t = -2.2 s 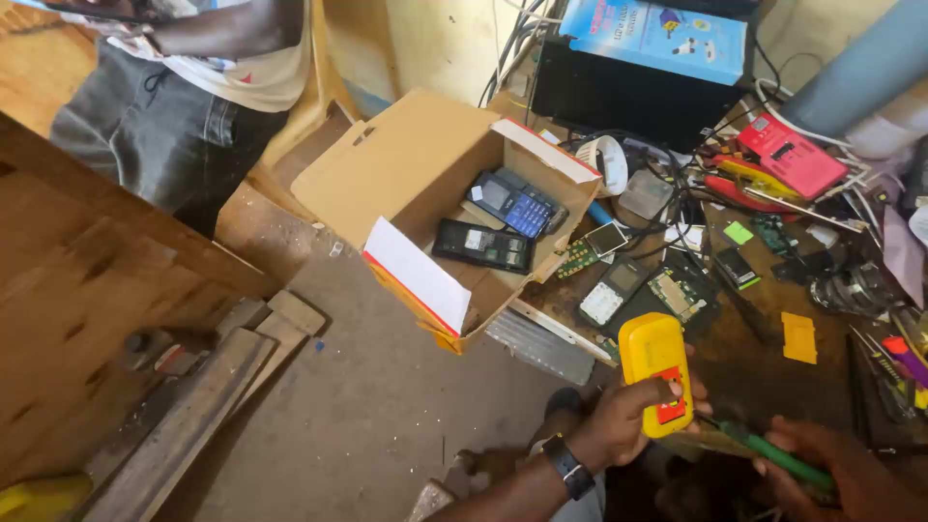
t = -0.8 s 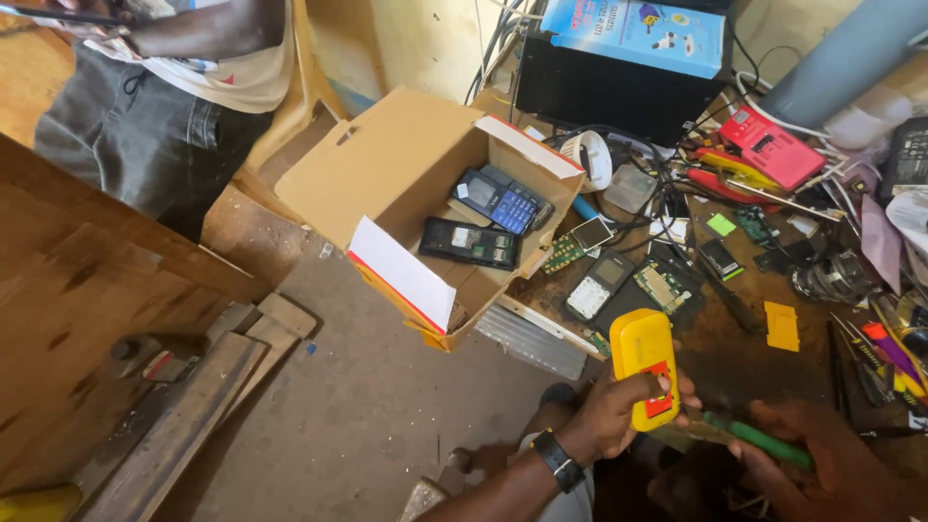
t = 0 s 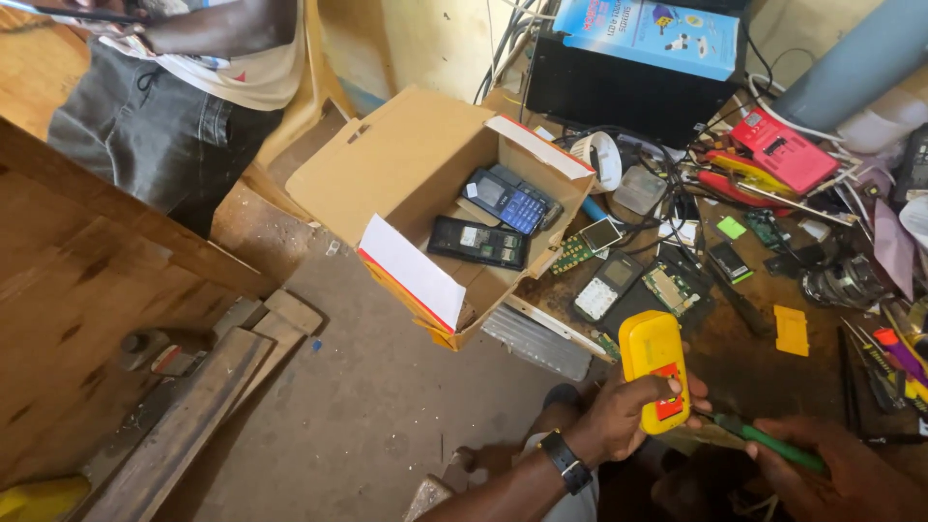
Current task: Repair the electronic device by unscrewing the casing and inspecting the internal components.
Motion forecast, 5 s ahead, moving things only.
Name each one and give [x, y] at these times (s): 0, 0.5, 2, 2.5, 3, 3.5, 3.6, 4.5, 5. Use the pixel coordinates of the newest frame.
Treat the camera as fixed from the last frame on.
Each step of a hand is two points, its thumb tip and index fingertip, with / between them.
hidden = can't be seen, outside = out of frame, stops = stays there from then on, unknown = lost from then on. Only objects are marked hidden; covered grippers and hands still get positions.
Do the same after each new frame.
yellow pocket radio with keypad: [655, 373] [659, 378] [673, 376] [691, 384] [697, 383] [694, 383] [694, 382] [679, 375] [676, 374]
green-handled screwdriver: [763, 439] [764, 443] [754, 440] [751, 439] [748, 438] [745, 437] [744, 436] [735, 429] [732, 431]
left hand: [677, 386]/[690, 351] [682, 393]/[694, 358] [695, 392]/[711, 381] [716, 399]/[731, 392] [720, 401]/[731, 394] [719, 402]/[730, 389] [720, 400]/[728, 383] [705, 393]/[712, 373] [702, 393]/[710, 367]
right hand: [759, 456]/[761, 425] [754, 459]/[769, 425] [770, 459]/[773, 439] [759, 458]/[762, 442] [753, 461]/[769, 427] [762, 451]/[766, 440] [755, 455]/[755, 427] [754, 471]/[744, 438] [728, 448]/[751, 434]

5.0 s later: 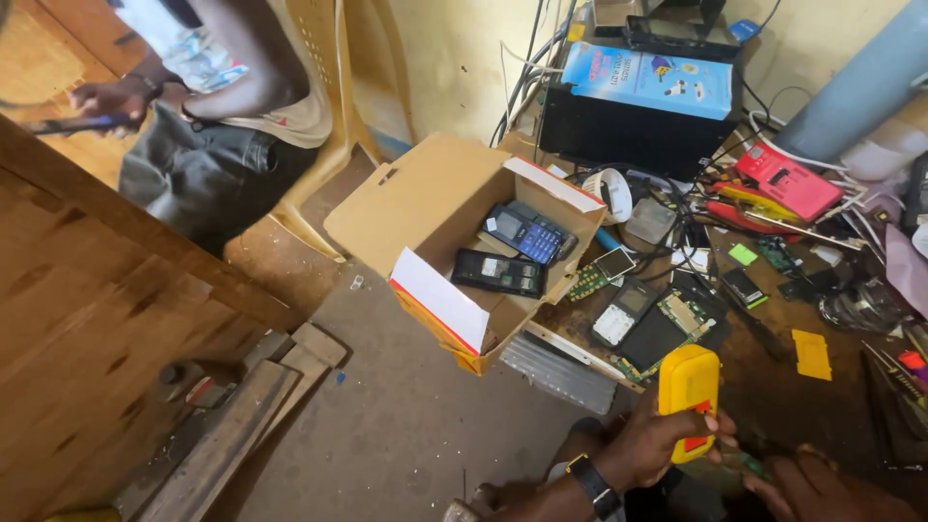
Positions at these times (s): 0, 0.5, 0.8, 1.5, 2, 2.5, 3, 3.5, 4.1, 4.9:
yellow pocket radio with keypad: [689, 403] [687, 402] [686, 404] [685, 407] [669, 412] [680, 419] [682, 427] [687, 420] [703, 431] [699, 432]
green-handled screwdriver: [754, 465] [751, 464] [750, 463] [743, 465] [754, 475] [768, 492] [772, 500] [773, 495] stops
left hand: [716, 422]/[724, 396] [712, 421]/[721, 395] [712, 428]/[722, 406] [710, 429]/[722, 406] [694, 430]/[704, 414] [714, 438]/[713, 396] [723, 450]/[719, 426] [722, 444]/[724, 429] [738, 466]/[741, 451] [733, 464]/[726, 428]
right hand: [752, 483]/[775, 468] [756, 474]/[766, 460] [758, 475]/[770, 461] [759, 487]/[748, 454] [766, 514]/[765, 484] [780, 519]/[782, 495] outside outside/[791, 496] outside/[753, 496] outside/[756, 473]

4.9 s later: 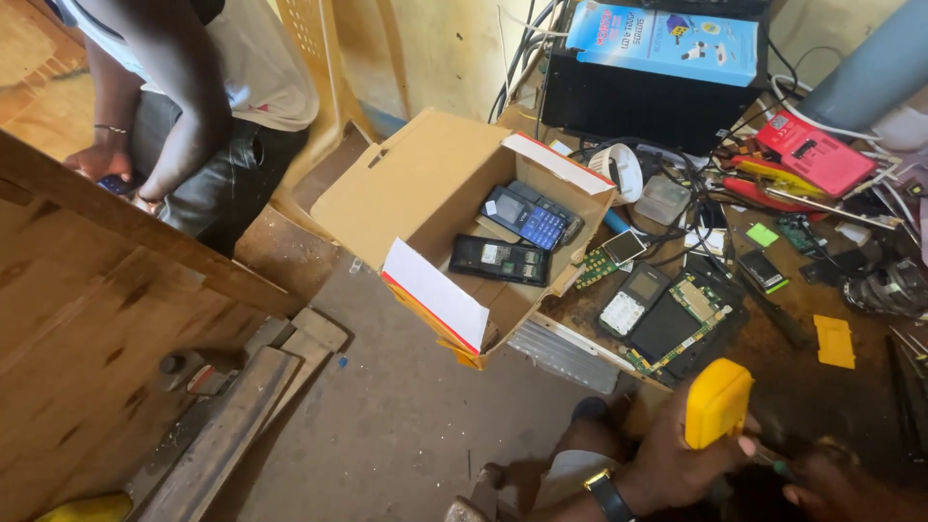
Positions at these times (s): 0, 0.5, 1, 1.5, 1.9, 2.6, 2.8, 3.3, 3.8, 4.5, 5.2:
yellow pocket radio with keypad: [718, 409] [699, 404] [692, 400] [690, 408] [689, 412] [721, 411] [726, 422] [730, 426] [728, 423] [728, 433] [733, 431]
green-handled screwdriver: [780, 465] [813, 452] [814, 444] [804, 441] [779, 420] [874, 364] [851, 327] [782, 296] [748, 339] [777, 374] [779, 375]
left hand: [754, 442]/[746, 404] [733, 421]/[741, 420] [699, 398]/[745, 387] [638, 359]/[743, 399] [684, 402]/[690, 378] [704, 388]/[718, 370] [705, 400]/[720, 382] [733, 420]/[739, 385] [712, 405]/[723, 372] [717, 420]/[731, 388] [727, 419]/[734, 386]
right hand: [795, 502]/[769, 444] [821, 476]/[832, 446] [800, 454]/[810, 430] [763, 436]/[762, 439] [752, 430]/[749, 418] [835, 376]/[831, 374] [818, 330]/[829, 339] [767, 297]/[784, 310] [722, 353]/[719, 352] [753, 386]/[739, 384] [753, 392]/[741, 385]

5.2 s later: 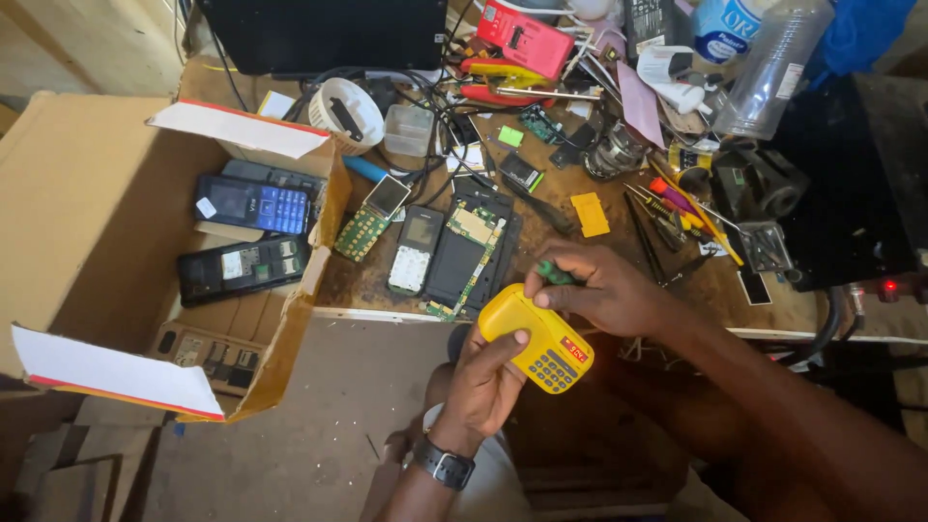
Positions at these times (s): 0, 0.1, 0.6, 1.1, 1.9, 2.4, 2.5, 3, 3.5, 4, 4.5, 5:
yellow pocket radio with keypad: [536, 338] [536, 339] [536, 340] [533, 338] [531, 341] [530, 342] [530, 343] [519, 346] stops
green-handled screwdriver: [552, 273] [551, 274] [550, 276] [552, 265] [548, 280] [548, 281] [548, 282] [608, 276] [579, 335] [571, 332] [569, 326] [554, 313]
right hand: [537, 298]/[529, 294] [536, 300]/[526, 295] [533, 302]/[523, 297] [536, 294]/[519, 273] [525, 290]/[523, 288] [528, 292]/[523, 290] [529, 294]/[524, 291] [638, 315]/[619, 285] [601, 360]/[596, 352] [595, 354]/[589, 349] [590, 352]/[581, 339] [573, 334]/[573, 332]

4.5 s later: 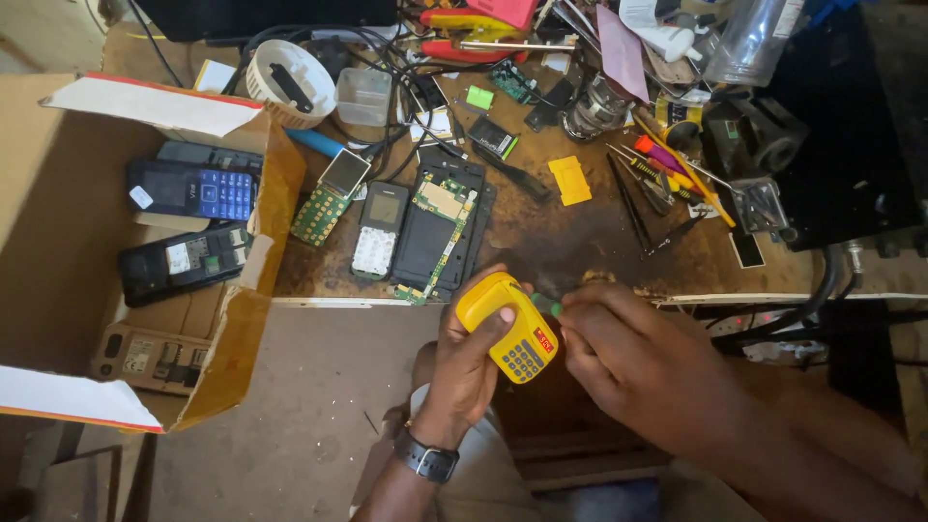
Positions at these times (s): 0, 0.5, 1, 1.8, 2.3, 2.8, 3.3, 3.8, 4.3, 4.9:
green-handled screwdriver: [552, 307] [535, 294] [534, 290] hidden hidden hidden [537, 293] [535, 291] [553, 310] [559, 299]
right hand: [576, 334]/[566, 320] [556, 316]/[557, 314] [546, 305]/[549, 295] [544, 304]/[541, 294] [549, 303]/[545, 289] [538, 300]/[531, 277] [553, 308]/[537, 285] [537, 301]/[545, 294] [559, 318]/[552, 306] [552, 310]/[564, 294]

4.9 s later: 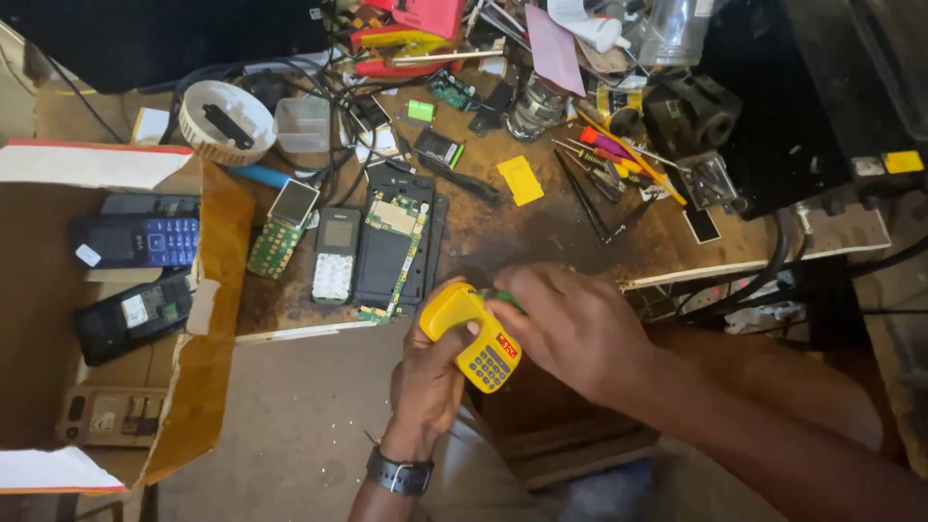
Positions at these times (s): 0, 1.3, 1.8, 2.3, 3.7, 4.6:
yellow pocket radio with keypad: [470, 336] [469, 335] [463, 340] [463, 334] [450, 336] [454, 336]
green-handled screwdriver: [502, 297] hidden hidden [480, 294] [479, 305] [498, 298]
left hand: [476, 321]/[461, 281] [472, 322]/[463, 280] [474, 325]/[464, 282] [478, 319]/[452, 275] [454, 322]/[442, 275] [458, 326]/[446, 276]
right hand: [496, 309]/[506, 292] [510, 323]/[475, 291] [486, 314]/[467, 275] [490, 317]/[504, 312] [481, 321]/[478, 307] [501, 313]/[502, 295]

